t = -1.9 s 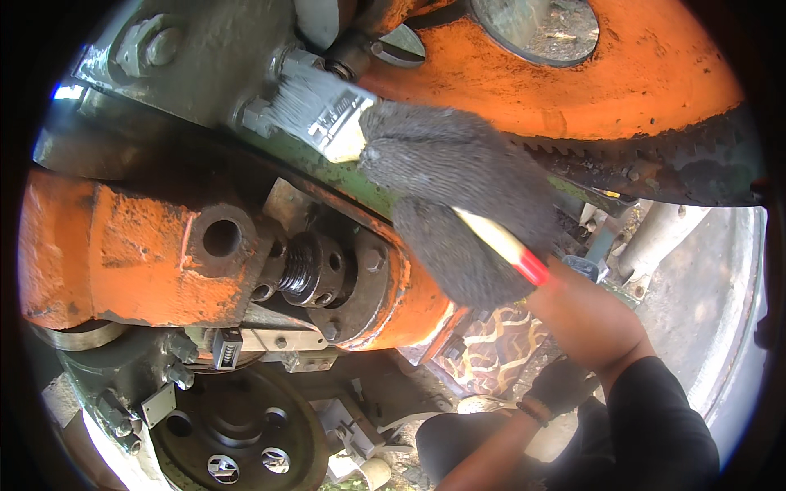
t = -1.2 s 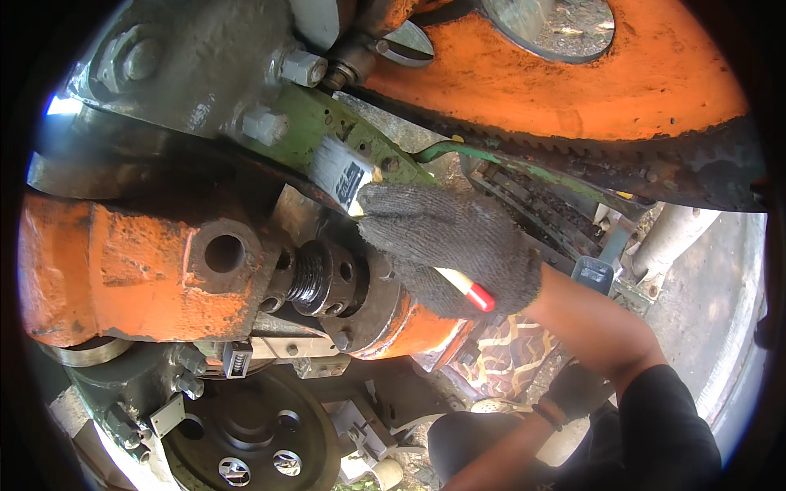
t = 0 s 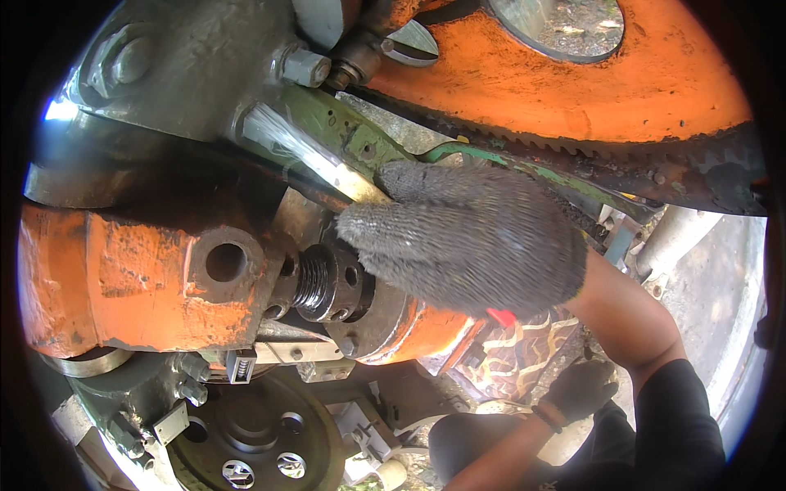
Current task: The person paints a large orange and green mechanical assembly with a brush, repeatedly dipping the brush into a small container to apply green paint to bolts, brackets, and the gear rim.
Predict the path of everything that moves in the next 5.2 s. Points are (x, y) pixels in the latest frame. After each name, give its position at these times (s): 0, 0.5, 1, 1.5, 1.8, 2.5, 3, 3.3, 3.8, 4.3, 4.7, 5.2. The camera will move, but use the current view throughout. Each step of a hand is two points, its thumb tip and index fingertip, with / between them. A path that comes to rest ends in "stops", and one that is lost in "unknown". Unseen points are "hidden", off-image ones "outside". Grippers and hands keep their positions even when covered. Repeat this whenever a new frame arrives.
paintbrush with red-tipped wooden handle: (368, 194) (368, 192) (420, 177) (404, 152) (386, 144) (384, 152) (391, 147) (402, 117) (388, 110) (382, 110) (455, 172) (566, 231)
left hand: (612, 384)/(610, 371) (606, 382)/(599, 375) (582, 397)/(578, 389) (581, 396)/(578, 389) (583, 398)/(580, 391) (594, 403)/(591, 396) (595, 402)/(593, 394) (597, 398)/(595, 389) (601, 395)/(595, 387) (598, 394)/(593, 391) (605, 388)/(599, 386) (612, 361)/(605, 349)
right hand: (421, 269)/(374, 250) (418, 282)/(374, 264) (438, 199)/(419, 167) (428, 168)/(406, 146) (406, 160)/(388, 148) (414, 161)/(389, 150) (441, 141)/(411, 124) (421, 156)/(439, 108) (464, 135)/(425, 100) (415, 140)/(418, 109) (474, 250)/(473, 204) (578, 299)/(560, 270)

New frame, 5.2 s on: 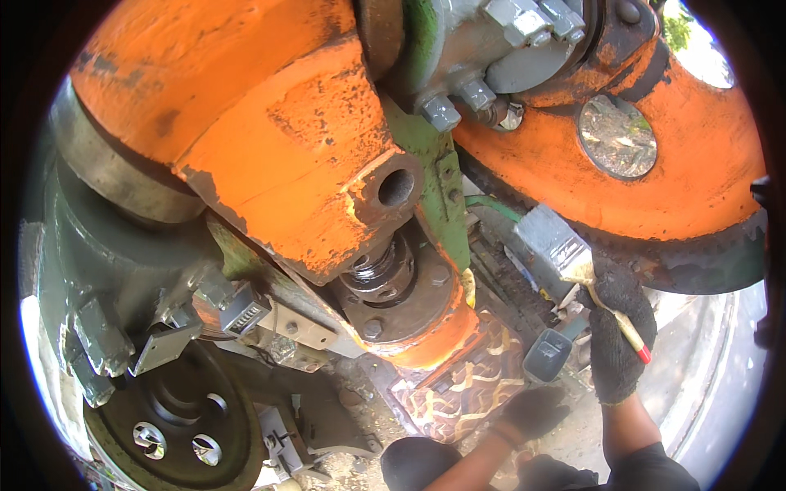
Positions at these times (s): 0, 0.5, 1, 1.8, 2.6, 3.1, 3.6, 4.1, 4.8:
paintbrush with red-tipped wooden handle: (583, 275) (486, 204) (457, 177) (461, 167) (484, 196) (489, 181) (475, 177) (485, 204) (475, 205)
right hand: (579, 325)/(576, 298) (523, 275)/(484, 233) (477, 212)/(435, 160) (472, 193)/(428, 140) (491, 241)/(443, 171) (495, 223)/(459, 156) (478, 217)/(440, 152) (492, 256)/(445, 179) (492, 253)/(437, 193)

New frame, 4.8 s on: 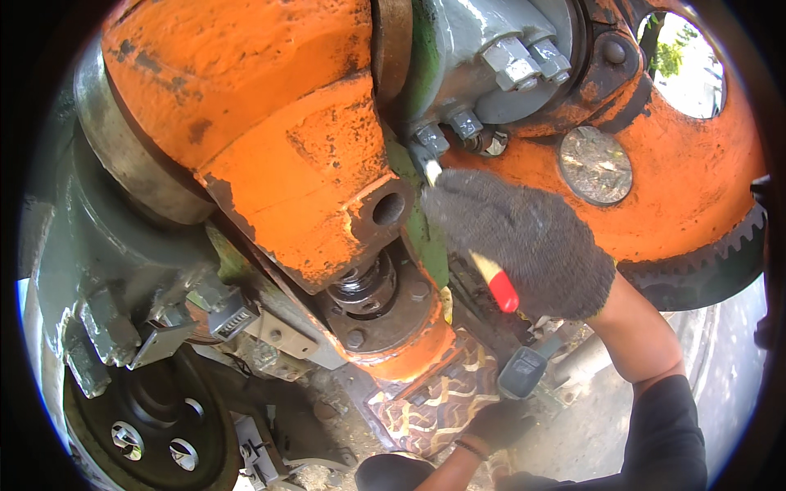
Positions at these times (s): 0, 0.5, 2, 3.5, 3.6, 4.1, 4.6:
paintbrush with red-tipped wooden handle: (461, 227) (447, 224) (528, 284) (620, 236) (614, 229) (578, 237) (489, 117)
left hand: (529, 417)/(524, 408) (529, 417)/(524, 409) (533, 423)/(523, 417) (499, 390)/(492, 384) (494, 388)/(491, 381) (485, 391)/(494, 382) (495, 388)/(491, 380)
right hand: (473, 271)/(427, 215) (468, 272)/(419, 214) (537, 314)/(533, 283) (634, 270)/(634, 226) (620, 256)/(615, 208) (587, 281)/(568, 216) (506, 156)/(474, 83)

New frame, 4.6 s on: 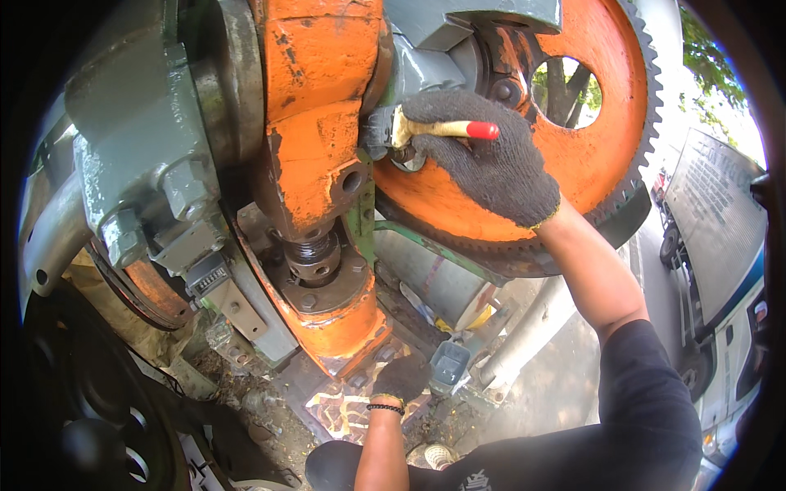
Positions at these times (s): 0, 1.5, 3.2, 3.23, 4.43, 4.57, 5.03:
paintbrush with red-tipped wooden handle: (418, 128) (442, 86) (426, 127) (426, 123) (413, 205) (422, 229) (474, 343)
left hand: (426, 370)/(421, 366) (418, 377)/(412, 372) (410, 381)/(409, 381) (408, 381)/(409, 383) (408, 408)/(399, 403) (397, 419)/(391, 414) (381, 370)/(365, 349)
right hand: (424, 147)/(412, 111) (436, 109)/(425, 75) (427, 152)/(412, 116) (427, 144)/(413, 107) (415, 238)/(400, 175) (425, 261)/(419, 209) (475, 354)/(477, 337)

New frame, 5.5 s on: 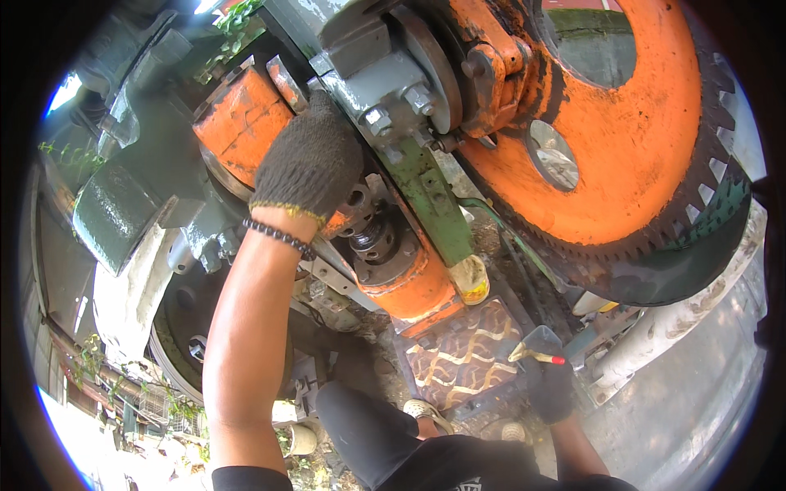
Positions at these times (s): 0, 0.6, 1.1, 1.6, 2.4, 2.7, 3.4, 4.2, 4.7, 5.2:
paintbrush with red-tipped wooden handle: (531, 354) (531, 348) (553, 353) (535, 355) (469, 239) (391, 192) (386, 180) (386, 195) (390, 198) (379, 189)
left hand: (341, 141)/(335, 117) (342, 156)/(336, 151) (377, 206)/(371, 184) (415, 342)/(404, 321) (486, 358)/(482, 356) (492, 367)/(490, 364) (494, 357)/(493, 355) (496, 388)/(493, 385) (507, 381)/(503, 377) (507, 371)/(505, 368)
right hand: (526, 359)/(526, 349) (530, 354)/(532, 344) (556, 355)/(553, 351) (535, 365)/(535, 351) (478, 262)/(477, 232) (406, 212)/(393, 186) (402, 197)/(384, 170) (398, 209)/(370, 183) (396, 221)/(375, 184) (381, 199)/(357, 170)

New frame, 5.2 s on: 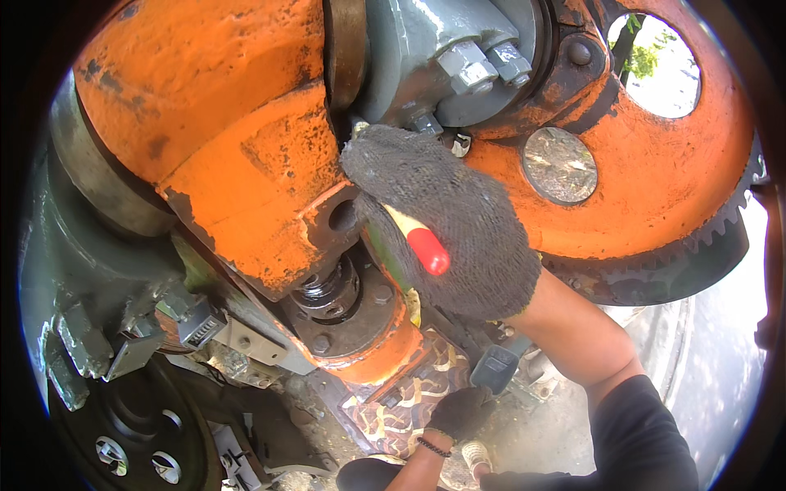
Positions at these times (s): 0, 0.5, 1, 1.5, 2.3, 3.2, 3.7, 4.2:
paintbrush with red-tipped wooden handle: (387, 203) (438, 221) (501, 190) (612, 104) (550, 373) (492, 367) (516, 377) (511, 367)
left hand: (492, 404)/(484, 401) (491, 399)/(483, 395) (494, 400)/(488, 396) (493, 399)/(484, 395) (472, 428)/(469, 429) (498, 458)/(493, 460) (514, 451)/(505, 453) (518, 440)/(509, 439)
right hand: (377, 222)/(351, 163) (416, 251)/(394, 196) (410, 233)/(389, 178) (644, 179)/(642, 97) (555, 378)/(553, 363) (482, 370)/(483, 366) (521, 372)/(519, 367) (515, 371)/(514, 364)

